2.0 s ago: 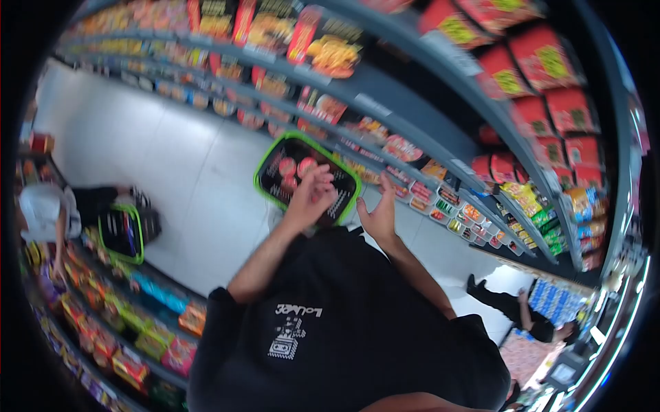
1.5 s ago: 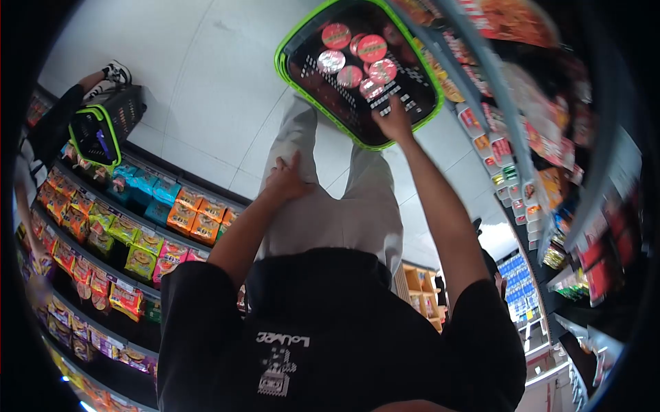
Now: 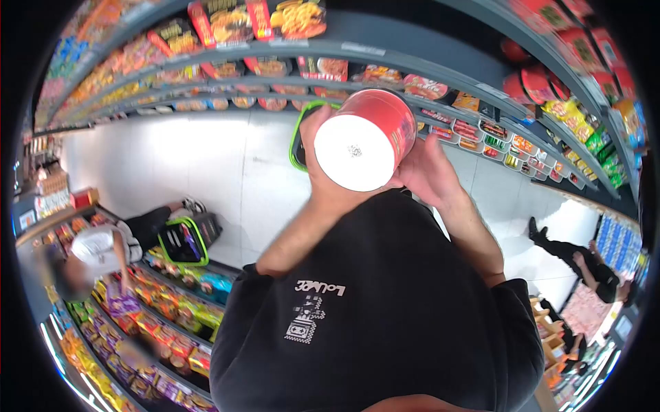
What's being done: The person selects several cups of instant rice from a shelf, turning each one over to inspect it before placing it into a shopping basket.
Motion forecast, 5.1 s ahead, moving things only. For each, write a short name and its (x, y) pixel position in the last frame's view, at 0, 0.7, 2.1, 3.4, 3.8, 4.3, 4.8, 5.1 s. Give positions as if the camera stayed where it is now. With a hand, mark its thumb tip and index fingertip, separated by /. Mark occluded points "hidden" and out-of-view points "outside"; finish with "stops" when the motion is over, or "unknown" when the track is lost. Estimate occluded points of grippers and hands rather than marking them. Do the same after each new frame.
red instant rice cup: (365, 139) (465, 184) (491, 79) (503, 72) (497, 72) stops
red instant rice cup with purple label: (360, 142) (360, 142) (360, 142) (360, 142) (360, 142) (360, 142) (353, 142) (342, 151)
left hand: (396, 180)/(314, 108) (478, 230)/(494, 178) (432, 173)/(456, 140) (399, 186)/(393, 143) (339, 193)/(320, 165) (339, 217)/(323, 204) (328, 211)/(317, 202) (333, 203)/(315, 188)
right hand: (427, 129)/(383, 126) (528, 126)/(481, 123) (480, 100)/(515, 85) (491, 82)/(512, 74) (447, 132)/(469, 120) (353, 154)/(361, 136) (348, 150)/(357, 134) (349, 135)/(345, 140)

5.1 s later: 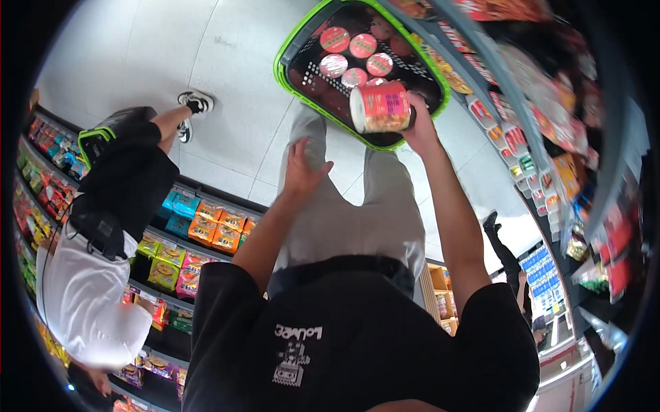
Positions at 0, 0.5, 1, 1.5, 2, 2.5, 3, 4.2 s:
red instant rice cup with purple label: (381, 108) (502, 373) (528, 387) (541, 400) (559, 385) (626, 272) (627, 256) hidden
left hand: (327, 170)/(305, 138) (469, 408)/outside outside unknown
right hand: (408, 93)/(393, 91) (575, 366)/(547, 332) (551, 376)/(549, 385) (542, 399)/(562, 388) outside/(580, 383) (629, 286)/(625, 308) (628, 270)/(623, 296) (322, 51)/(340, 28)

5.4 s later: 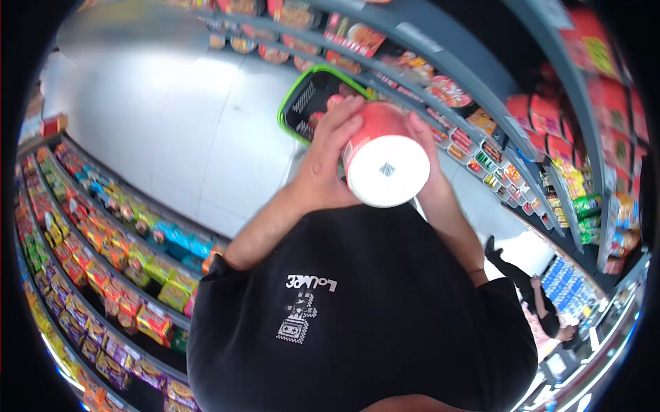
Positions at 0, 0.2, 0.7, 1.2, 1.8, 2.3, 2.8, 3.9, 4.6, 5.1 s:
red instant rice cup with purple label: (384, 154) (469, 199) (533, 235) (495, 156) (521, 79) (513, 84) (507, 79) stops
red instant rice cup with yellow label: hidden hidden hidden hidden hidden hidden (352, 113) (333, 102) (352, 134) (475, 217)
left hand: (380, 188)/(364, 119) (440, 213)/(466, 163) (496, 237)/(527, 241) (462, 179)/(474, 147) (418, 169)/(408, 115) (419, 175)/(413, 122) (376, 156)/(347, 108) (294, 164)/(287, 155) (344, 169)/(338, 113) (454, 258)/(491, 202)
right hand: (415, 111)/(370, 98) (480, 159)/(432, 135) (547, 238)/(524, 180) (471, 183)/(529, 140) (498, 81)/(544, 98) (496, 90)/(542, 104) (436, 150)/(472, 146) (338, 100)/(339, 101) (385, 111)/(363, 118) (503, 178)/(454, 169)

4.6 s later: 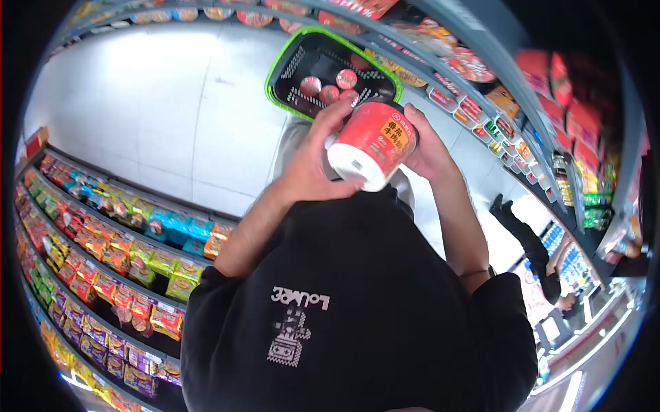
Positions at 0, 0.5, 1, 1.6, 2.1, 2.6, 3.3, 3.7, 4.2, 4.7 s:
red instant rice cup with yellow label: (372, 145) (506, 263) (543, 236) outside outside outside stops
red instant rice cup with yellow label: (346, 79) (346, 79) (346, 79) (346, 79) (346, 79) (346, 79) (346, 79) (349, 80) (327, 91) (430, 153)
left hand: (359, 182)/(349, 108) (480, 296)/(536, 279) (491, 241)/(537, 247) (355, 191)/(298, 139) (345, 179)/(288, 129) (332, 157)/(293, 115) (305, 151)/(293, 138) (291, 144)/(287, 135) (310, 137)/(297, 115) (439, 206)/(420, 164)
right hand: (408, 102)/(377, 106) (542, 210)/(496, 202) (560, 244)/(563, 195) outside outside (440, 95)/(492, 81) (342, 97)/(360, 86) (335, 83)/(358, 78) (345, 74)/(337, 79) (488, 150)/(422, 122)

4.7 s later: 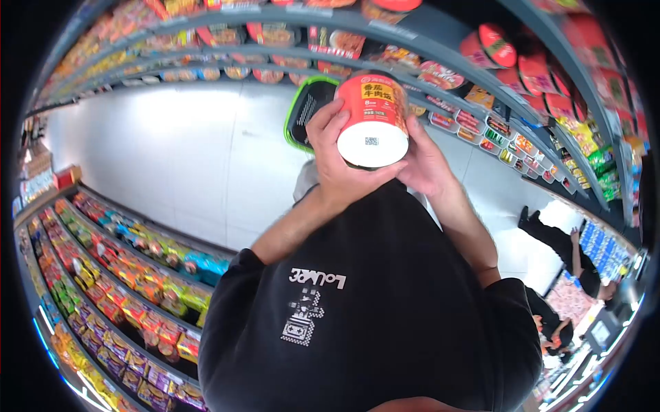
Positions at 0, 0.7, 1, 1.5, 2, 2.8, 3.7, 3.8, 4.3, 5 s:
red instant rice cup with yellow label: (372, 119) (500, 110) (518, 123) (501, 133) (468, 103) outside outside stops
red instant rice cup with purple label: (324, 131) (324, 131) (324, 131) (324, 131) (324, 131) (324, 131) (324, 131) (324, 131) (328, 132) (341, 117)
left hand: (399, 163)/(348, 114) (488, 159)/(482, 101) (496, 156)/(537, 103) (493, 181)/(536, 115) (475, 168)/(418, 75) (356, 157)/(315, 122) (330, 188)/(312, 180) (334, 191)/(315, 182) (318, 180)/(302, 171) (334, 166)/(313, 153)
right hand: (418, 107)/(375, 110) (520, 136)/(480, 104) (542, 148)/(485, 94) (539, 148)/(464, 88) (490, 151)/(486, 95) (404, 2)/outside (347, 110)/(364, 84) (333, 130)/(344, 108) (318, 136)/(329, 120) (343, 107)/(360, 98)

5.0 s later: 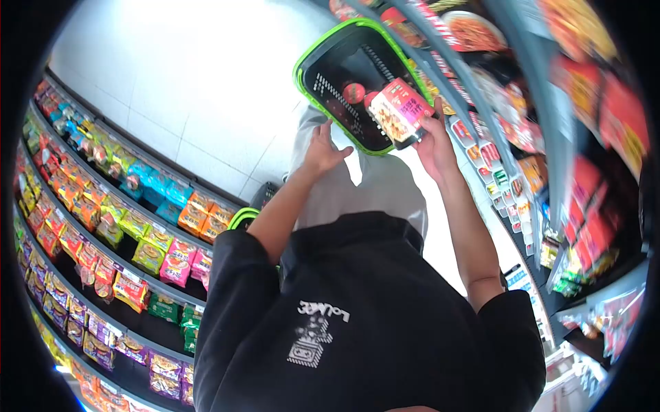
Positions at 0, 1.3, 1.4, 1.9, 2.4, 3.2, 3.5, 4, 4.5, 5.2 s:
red instant rice cup with purple label: (400, 112) (528, 339) (528, 328) (605, 213) (604, 211) (603, 202) stops
red instant rice cup with yellow label: (354, 94) (354, 94) (354, 94) (354, 94) (354, 94) (354, 94) (354, 94) (351, 90) (359, 86) (508, 331)
left hand: (349, 152)/(328, 120) (503, 348)/(511, 391) (501, 338)/(505, 380) (478, 294)/(519, 331) (483, 296)/(522, 320) (349, 177)/(338, 140) (328, 170)/(312, 144) (304, 138)/(297, 122) (317, 145)/(308, 127) (484, 337)/(543, 333)
right hand: (423, 118)/(435, 103) (528, 367)/(552, 332) (529, 365)/(556, 322) (603, 226)/(615, 244) (603, 226)/(615, 254) (410, 200)/(446, 183) (375, 130)/(396, 113) (337, 93)/(364, 83) (367, 92)/(372, 84) (551, 280)/(519, 266)

